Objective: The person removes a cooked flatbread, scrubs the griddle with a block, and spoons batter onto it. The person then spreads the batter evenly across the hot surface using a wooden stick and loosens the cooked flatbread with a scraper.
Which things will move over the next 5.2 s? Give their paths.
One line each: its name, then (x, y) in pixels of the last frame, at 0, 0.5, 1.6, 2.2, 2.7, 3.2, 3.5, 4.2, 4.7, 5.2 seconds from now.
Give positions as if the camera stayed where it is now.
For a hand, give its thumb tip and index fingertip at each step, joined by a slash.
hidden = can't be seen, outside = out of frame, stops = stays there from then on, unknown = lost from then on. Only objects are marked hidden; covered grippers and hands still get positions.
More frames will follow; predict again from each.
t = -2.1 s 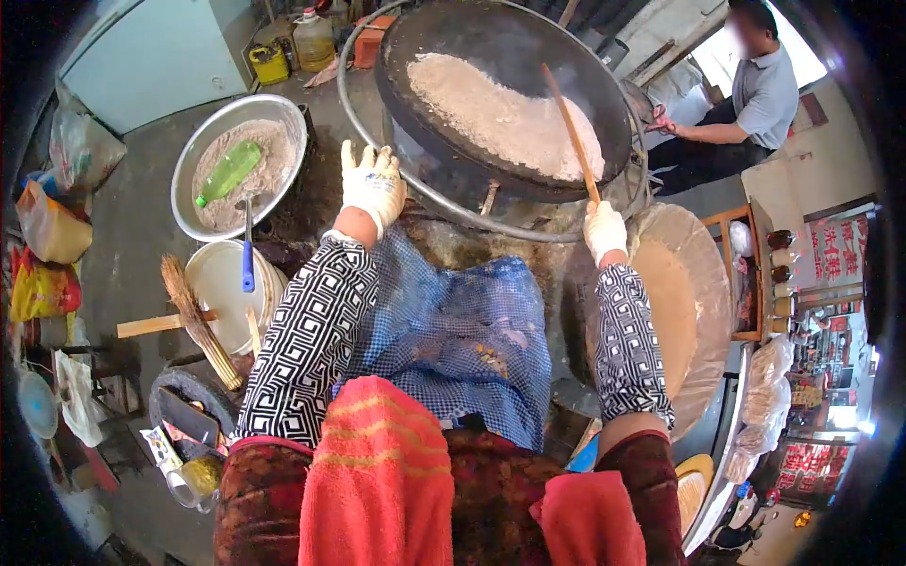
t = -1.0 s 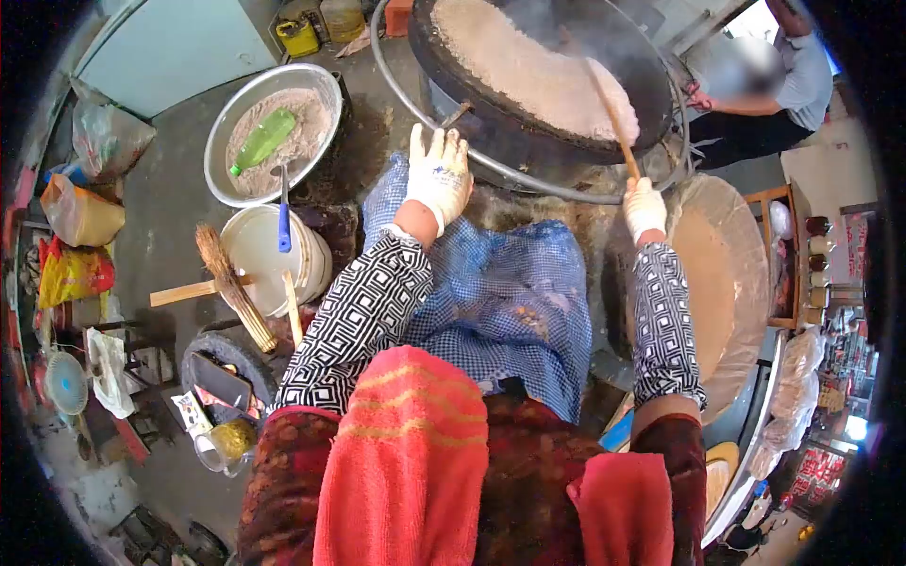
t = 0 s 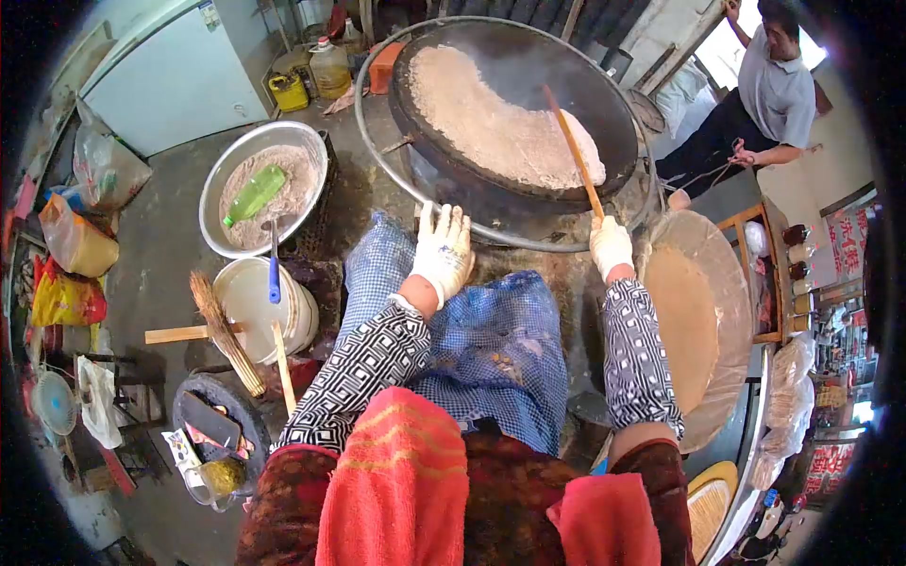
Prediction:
round black rotating griddle with metal ring: (515, 110) (505, 113) stops
brown wooden spreading stick: (575, 150) (566, 170) (565, 173) (579, 157) (581, 153) (544, 154) (558, 159) (579, 159) (570, 155) (590, 161)
left hand: (471, 253)/(464, 220) (444, 235)/(437, 204) (465, 251)/(459, 217) (438, 229)/(431, 200) (420, 212)/(412, 187) (452, 243)/(447, 210) (436, 230)/(431, 201) (468, 246)/(459, 216) (454, 245)/(449, 212) (433, 230)/(428, 201)

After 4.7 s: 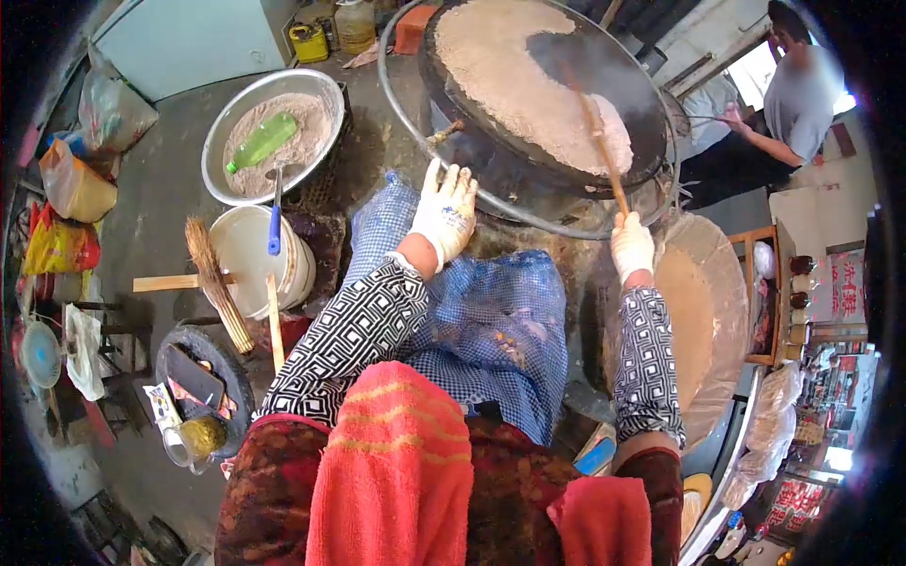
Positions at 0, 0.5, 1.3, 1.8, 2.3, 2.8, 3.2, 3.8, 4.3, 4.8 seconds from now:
brown wooden spreading stick: (600, 140) (619, 150) (587, 152) (602, 138) (622, 160) (576, 137) (618, 155) (615, 153) stops
left hand: (471, 214)/(470, 179) (451, 195)/(449, 164) (484, 214)/(479, 181) (465, 212)/(465, 177) (445, 188)/(440, 157) (459, 180)/(449, 159) unknown

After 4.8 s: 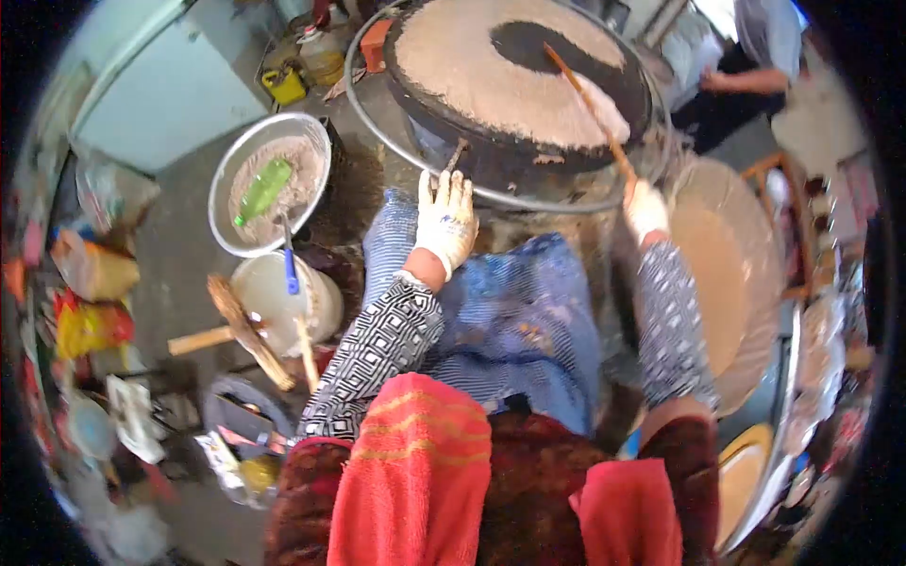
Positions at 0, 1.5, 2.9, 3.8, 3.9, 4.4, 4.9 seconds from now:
brown wooden spreading stick: (595, 113) (600, 111) (589, 112) (547, 125) (553, 143) (551, 112) (556, 110)
left hand: (473, 219)/(467, 182) (477, 225)/(472, 187) (481, 225)/(471, 187) (431, 182)/(419, 156) (479, 208)/(469, 178) (477, 215)/(469, 181) (429, 187)/(418, 159)
right hand: (621, 184)/(630, 190) (623, 183)/(631, 190) (618, 191)/(627, 195) (602, 204)/(611, 210) (606, 226)/(615, 229) (601, 183)/(611, 187) (615, 181)/(624, 183)

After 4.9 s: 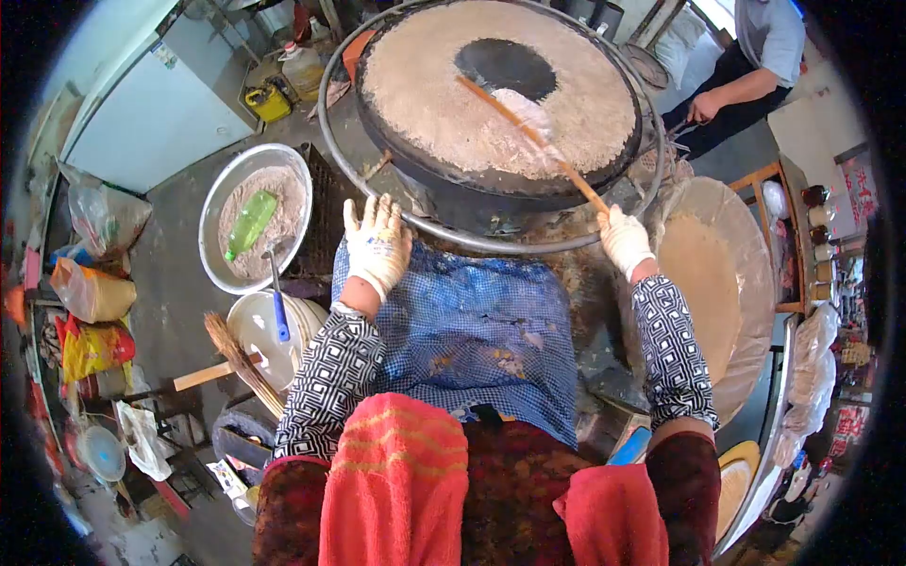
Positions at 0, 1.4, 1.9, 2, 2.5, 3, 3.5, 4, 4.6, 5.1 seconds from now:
round black rotating griddle with metal ring: (498, 93) (493, 113) (490, 101) (488, 100) (496, 94) (508, 93) (502, 99) (501, 104) (501, 95) (501, 93)
brown wooden spreading stick: (538, 140) (549, 122) (532, 128) (550, 116) (549, 127) (569, 119) (566, 147) (558, 95) (561, 119) (521, 114)
left hand: (405, 234)/(394, 205) (397, 229)/(382, 203) (420, 232)/(406, 199) (450, 259)/(438, 223) (404, 243)/(396, 209) (471, 258)/(464, 233) (392, 217)/(387, 212) (347, 189)/(348, 183) (444, 245)/(435, 234) (412, 247)/(397, 213)
right hand: (598, 215)/(608, 216) (600, 196)/(613, 202) (588, 196)/(601, 201) (595, 192)/(607, 198) (603, 199)/(612, 201) (604, 193)/(613, 196) (622, 216)/(631, 217) (588, 151)/(595, 168) (581, 177)/(577, 164) (549, 181)/(545, 165)

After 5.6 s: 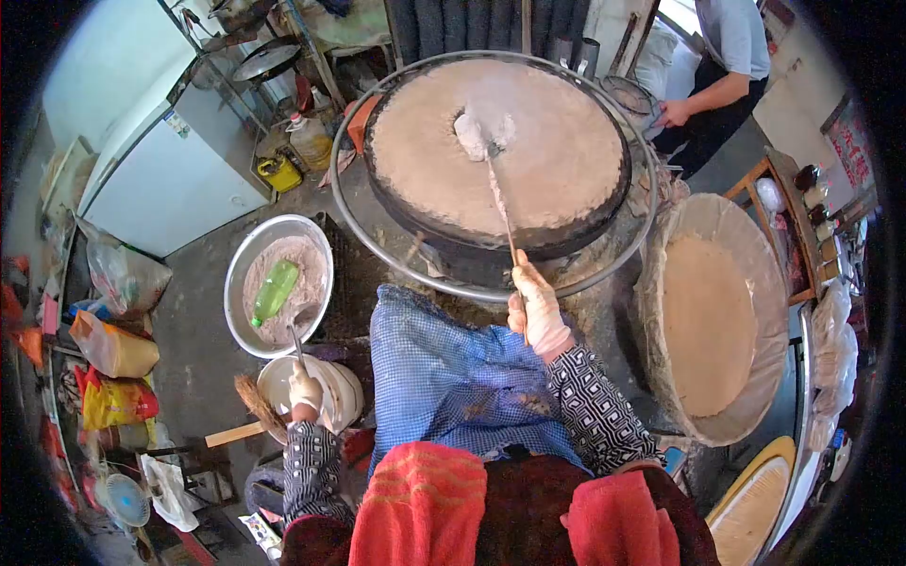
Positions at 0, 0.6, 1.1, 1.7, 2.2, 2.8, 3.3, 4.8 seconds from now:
brown wooden spreading stick: (500, 202) (520, 232) (477, 208) (509, 193) (546, 171) (511, 195) (558, 125) (628, 143)
metal ladle with blue handle: (299, 354) (404, 188) (465, 194) (297, 315) (301, 325) (305, 335) stops
left hand: (314, 381)/(295, 367) (420, 230)/(398, 203) (494, 203)/(490, 198) (293, 325)/(297, 320) (338, 293)/(325, 272) (492, 314)/(488, 297) (440, 293)/(439, 287) (412, 271)/(414, 270)
right hand: (518, 271)/(516, 256) (517, 297)/(519, 283) (504, 287)/(502, 267) (531, 249)/(529, 234) (562, 214)/(561, 199) (563, 244)/(557, 273) (596, 180)/(595, 160) (643, 209)/(648, 190)

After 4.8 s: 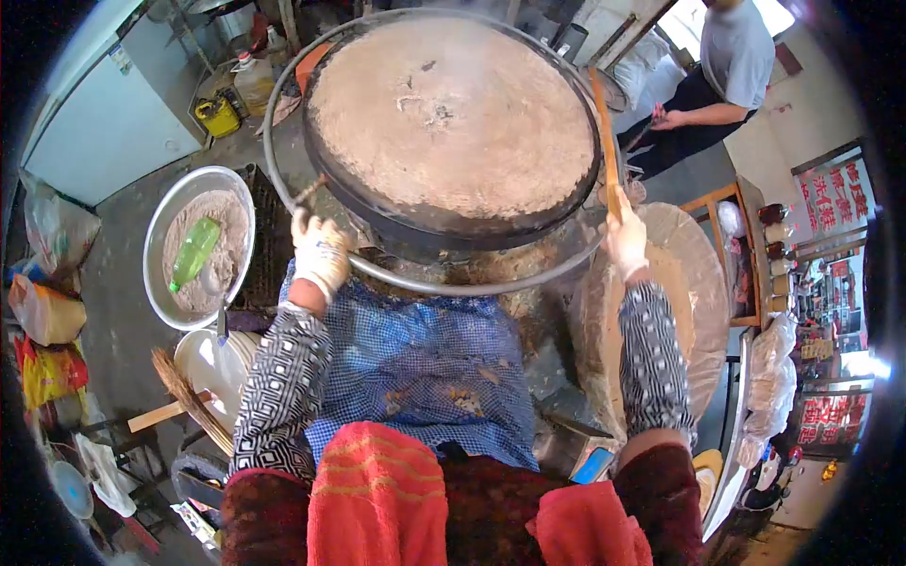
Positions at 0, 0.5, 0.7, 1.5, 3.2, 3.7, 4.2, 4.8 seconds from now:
round black rotating griddle with metal ring: (452, 122) (454, 125) (458, 127) (456, 122) (432, 130) (432, 130) (432, 130) (468, 126)
brown wooden spreading stick: (607, 141) (509, 190) (465, 194) (529, 177) (272, 302) (176, 479) (176, 479) hidden
long pale wooden stick: (253, 427) (253, 427) (253, 427) (253, 427) (253, 427) (265, 447) (277, 421) (562, 196)
left hand: (341, 244)/(343, 242) (461, 296)/(469, 273) (452, 301)/(451, 281) (443, 301)/(438, 285) (497, 347)/(495, 338) (439, 413)/(430, 392) (411, 406)/(408, 385) (327, 231)/(317, 208)
right hand: (607, 212)/(616, 194) (533, 283)/(528, 259) (513, 283)/(502, 256) (538, 263)/(534, 246) (492, 380)/(464, 349) (251, 448)/(250, 457) (351, 494)/(372, 504) (530, 384)/(520, 391)

